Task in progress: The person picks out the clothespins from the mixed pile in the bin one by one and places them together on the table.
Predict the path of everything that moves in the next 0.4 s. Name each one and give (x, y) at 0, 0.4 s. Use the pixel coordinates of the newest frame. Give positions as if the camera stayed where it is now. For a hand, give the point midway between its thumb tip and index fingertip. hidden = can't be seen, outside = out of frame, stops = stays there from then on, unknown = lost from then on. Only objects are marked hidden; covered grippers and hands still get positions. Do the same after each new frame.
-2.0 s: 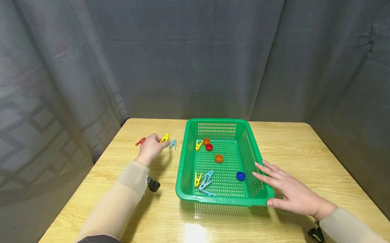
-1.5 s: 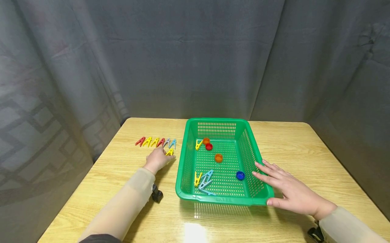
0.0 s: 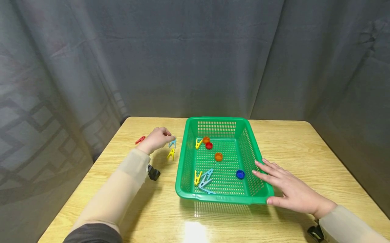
left hand: (174, 139) (189, 131)

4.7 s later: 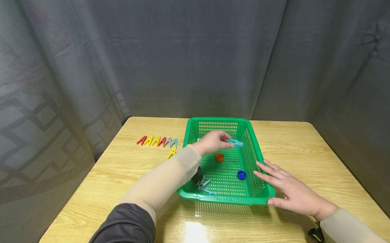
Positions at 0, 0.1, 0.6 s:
turquoise clothespin: (235, 142) (236, 142) (228, 134)
left hand: (236, 144) (236, 143) (229, 136)

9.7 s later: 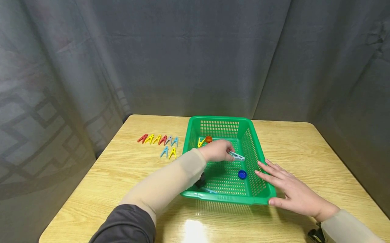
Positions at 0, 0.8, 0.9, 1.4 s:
pale blue clothespin: (237, 156) (240, 150) (240, 149) (230, 141)
left hand: (236, 158) (239, 153) (238, 152) (230, 143)

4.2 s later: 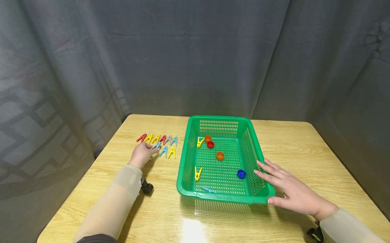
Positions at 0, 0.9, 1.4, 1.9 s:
left hand: (156, 150) (157, 153) (156, 143) (173, 132)

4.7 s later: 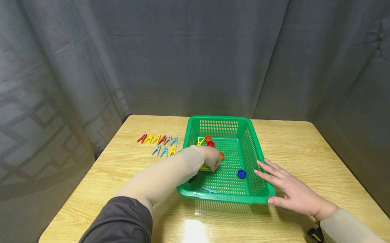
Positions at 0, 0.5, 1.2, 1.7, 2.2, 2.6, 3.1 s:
yellow clothespin: (205, 169) (209, 169) (212, 169) (218, 165) (219, 166) (222, 166) (229, 159)
left hand: (214, 171) (218, 171) (219, 172) (218, 172) (216, 170) (217, 168) (227, 161)

